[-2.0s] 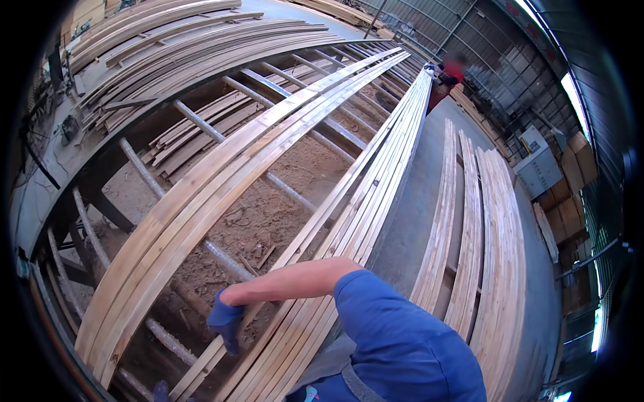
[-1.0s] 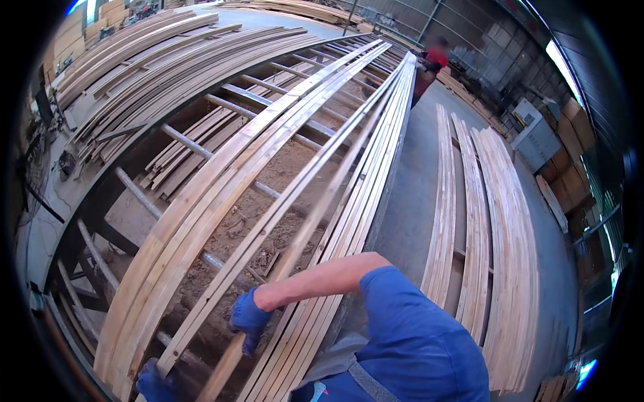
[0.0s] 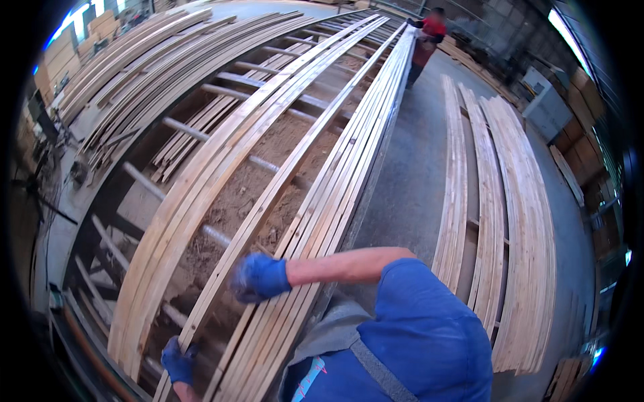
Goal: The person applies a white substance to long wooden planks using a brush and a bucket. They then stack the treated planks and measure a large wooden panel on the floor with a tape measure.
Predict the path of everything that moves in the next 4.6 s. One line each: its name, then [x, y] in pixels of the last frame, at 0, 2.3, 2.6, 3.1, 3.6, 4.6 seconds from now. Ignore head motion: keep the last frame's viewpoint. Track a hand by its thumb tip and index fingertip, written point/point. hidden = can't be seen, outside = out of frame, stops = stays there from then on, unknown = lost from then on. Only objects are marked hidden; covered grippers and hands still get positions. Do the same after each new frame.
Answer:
blue box-shaped glue applicator: hidden outside [270, 349] [234, 313] outside outside
left hand: [193, 348]/[180, 341] [416, 373]/[414, 368] [386, 376]/[385, 368] [388, 366]/[387, 359] [402, 368]/[401, 362] [385, 364]/[384, 357]
right hand: [244, 297]/[243, 284] outside [298, 337]/[292, 334] [257, 301]/[248, 298] outside outside

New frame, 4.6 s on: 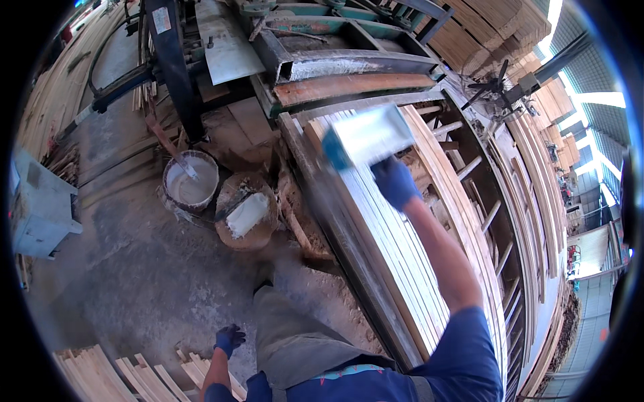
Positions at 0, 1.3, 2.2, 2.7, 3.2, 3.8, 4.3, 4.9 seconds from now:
blue box-shaped glue applicator: [368, 137] [437, 231] [478, 377] outside outside outside outside outside
left hand: [233, 324]/[239, 328] [370, 334]/[368, 329] outside outside outside outside outside outside
right hand: [377, 168]/[379, 164] [441, 258]/[438, 253] [475, 386]/[473, 381] outside outside outside outside outside

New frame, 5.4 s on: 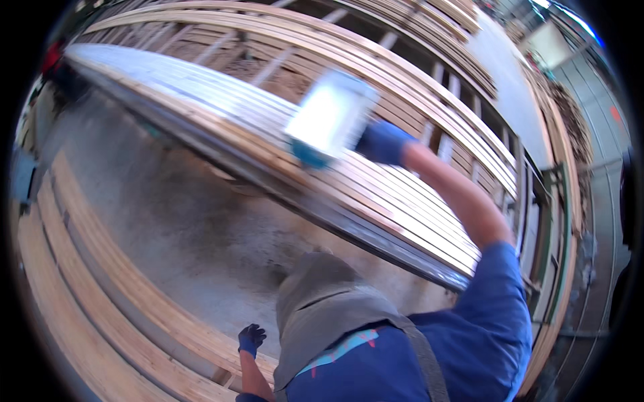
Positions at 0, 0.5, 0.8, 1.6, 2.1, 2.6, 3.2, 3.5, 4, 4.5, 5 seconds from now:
blue box-shaped glue applicator: [330, 119] [457, 202] [508, 250] [524, 269] [511, 272] [471, 240] [527, 277] [510, 262] [519, 266] [494, 255] [350, 149]
left hand: [250, 323]/[256, 323] [328, 330]/[328, 329] [353, 345]/[353, 344] [398, 357]/[398, 356] [386, 358]/[388, 358] [349, 344]/[350, 341] [382, 347]/[382, 346] [383, 339]/[382, 339] [391, 351]/[390, 351] [349, 359]/[352, 359] [272, 275]/[276, 275]
right hand: [354, 144]/[350, 141] [469, 226]/[467, 222] [512, 264]/[510, 262] [527, 282]/[526, 278] [515, 283]/[514, 279] [476, 256]/[472, 249] [527, 290]/[527, 286] [515, 276]/[515, 275] [520, 278]/[520, 273] [501, 268]/[498, 263] [366, 178]/[367, 170]

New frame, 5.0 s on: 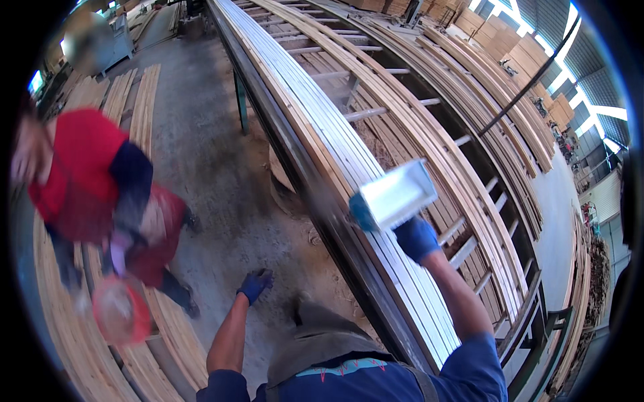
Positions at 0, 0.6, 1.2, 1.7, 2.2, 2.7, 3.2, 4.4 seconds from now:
blue box-shaped glue applicator: [393, 197] [284, 57] [250, 23] [284, 49] [348, 165] [289, 57] [254, 30] outside
left hand: [267, 272]/[270, 275] [215, 186]/[220, 189] [182, 126]/[184, 130] [183, 116]/[184, 123] [194, 109]/[193, 114] [176, 119]/[176, 124] [164, 111]/[164, 115] [174, 50]/[175, 52]
right hand: [394, 225]/[398, 221] [287, 66]/[290, 70] [250, 32]/[252, 34] [270, 56]/[274, 62] [318, 176]/[325, 174] [285, 63]/[285, 63] [252, 33]/[252, 34] [224, 1]/[226, 1]

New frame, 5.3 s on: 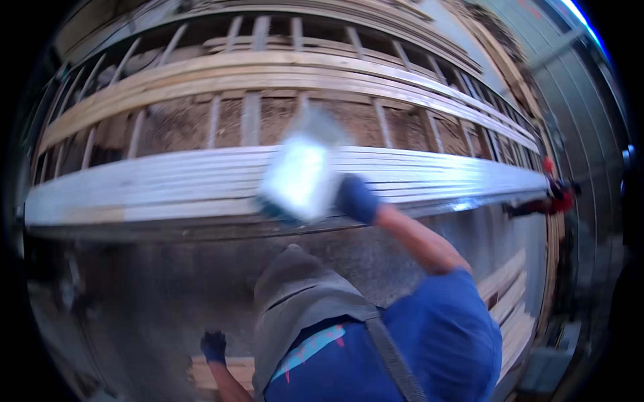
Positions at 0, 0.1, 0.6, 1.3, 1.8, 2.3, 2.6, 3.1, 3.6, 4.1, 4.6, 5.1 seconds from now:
blue box-shaped glue applicator: [300, 169] [410, 157] [356, 147] [106, 151] [230, 186] [77, 179] [49, 184] [48, 243] [61, 258] [70, 263] [54, 261] [54, 261]
left hand: [208, 330]/[213, 323] [220, 324]/[222, 318] [228, 320]/[233, 318] [202, 347]/[206, 345] [215, 341]/[221, 340] [169, 333]/[173, 331] [146, 339]/[151, 337] [130, 335]/[134, 334] [135, 355]/[140, 352] [135, 368]/[138, 365] [97, 330]/[101, 327] [39, 282]/[43, 282]
right hand: [308, 192]/[309, 184] [404, 172]/[404, 168] [373, 168]/[369, 163] [119, 166]/[128, 158] [275, 196]/[270, 193] [90, 186]/[94, 181] [54, 196]/[61, 188] [55, 247]/[55, 243] [67, 263]/[68, 257] [76, 265]/[78, 262] [32, 221]/[33, 216] [82, 131]/[88, 128]

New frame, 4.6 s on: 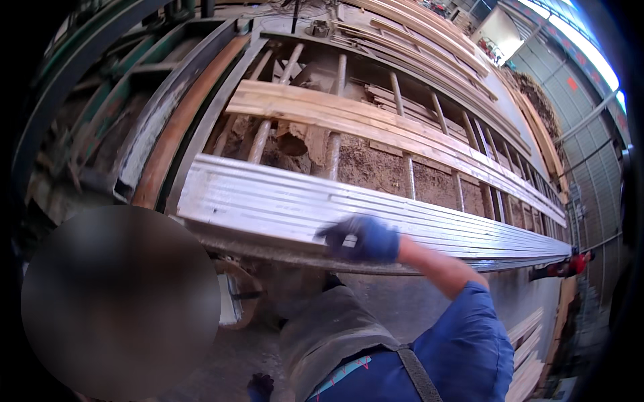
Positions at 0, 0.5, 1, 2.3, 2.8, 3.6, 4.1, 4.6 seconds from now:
long wooden plank: [337, 187] [337, 187] [337, 188] [385, 146] [345, 96] stops
long wooden plank: hidden hidden hidden [384, 156] [349, 116] [338, 112] [344, 113] [344, 113]
long wooden plank: hidden hidden hidden [373, 174] [341, 142] [331, 139] [334, 163] [336, 156]
long wooden plank: hidden hidden hidden [375, 176] [342, 138] [334, 130] [336, 155] [335, 171]
left hand: [255, 377]/[262, 373] [174, 327]/[180, 327] [188, 166]/[181, 159] [187, 120]/[194, 107] [213, 114]/[214, 112] [235, 102]/[226, 107] [225, 128]/[216, 135] [228, 148]/[212, 152]
right hand: [334, 250]/[322, 239] [372, 147]/[373, 148] [373, 157]/[373, 158] [378, 177]/[373, 184] [395, 160]/[385, 162] [395, 150]/[382, 154] [390, 173]/[381, 179] [386, 194]/[383, 195]

